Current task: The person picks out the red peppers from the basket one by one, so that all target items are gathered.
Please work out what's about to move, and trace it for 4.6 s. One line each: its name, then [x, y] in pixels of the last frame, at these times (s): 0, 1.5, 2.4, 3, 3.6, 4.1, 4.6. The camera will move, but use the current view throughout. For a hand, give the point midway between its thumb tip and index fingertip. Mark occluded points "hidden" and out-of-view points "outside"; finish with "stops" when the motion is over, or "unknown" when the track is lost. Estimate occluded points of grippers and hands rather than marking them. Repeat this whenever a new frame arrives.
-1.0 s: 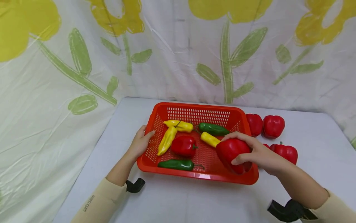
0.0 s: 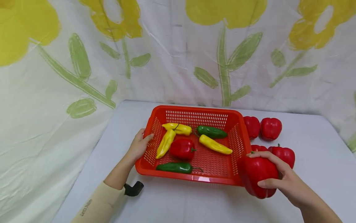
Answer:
red bell pepper: [258, 177] [273, 193] [268, 195] [266, 196] stops
right hand: [252, 167] [268, 182] [261, 183] [257, 185] [257, 183] [256, 184] [261, 181]

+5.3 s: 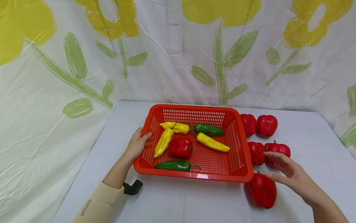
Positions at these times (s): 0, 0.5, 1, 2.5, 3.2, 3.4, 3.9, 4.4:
right hand: [265, 163] [258, 155] [247, 145] [201, 138] [186, 143] [183, 144] [175, 147] [172, 153]

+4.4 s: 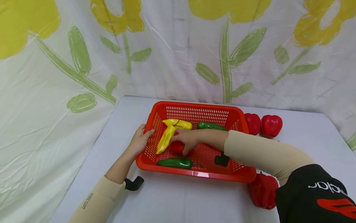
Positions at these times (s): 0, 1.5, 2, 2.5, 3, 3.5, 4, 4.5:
red bell pepper: [180, 146] [178, 145] [177, 144] [181, 142] [183, 141] [188, 139] [199, 142] [210, 149]
right hand: [174, 151] [172, 153] [170, 153] [174, 150] [175, 148] [180, 145] [191, 150] [201, 159]

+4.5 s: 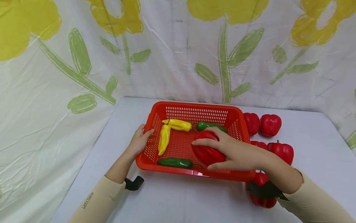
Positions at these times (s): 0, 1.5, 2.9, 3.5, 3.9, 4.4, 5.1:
red bell pepper: [209, 148] [240, 155] [275, 167] [294, 175] [300, 182] [298, 189] [296, 192]
right hand: [199, 158] [232, 159] [269, 166] [289, 171] [297, 176] [293, 180] [292, 183]

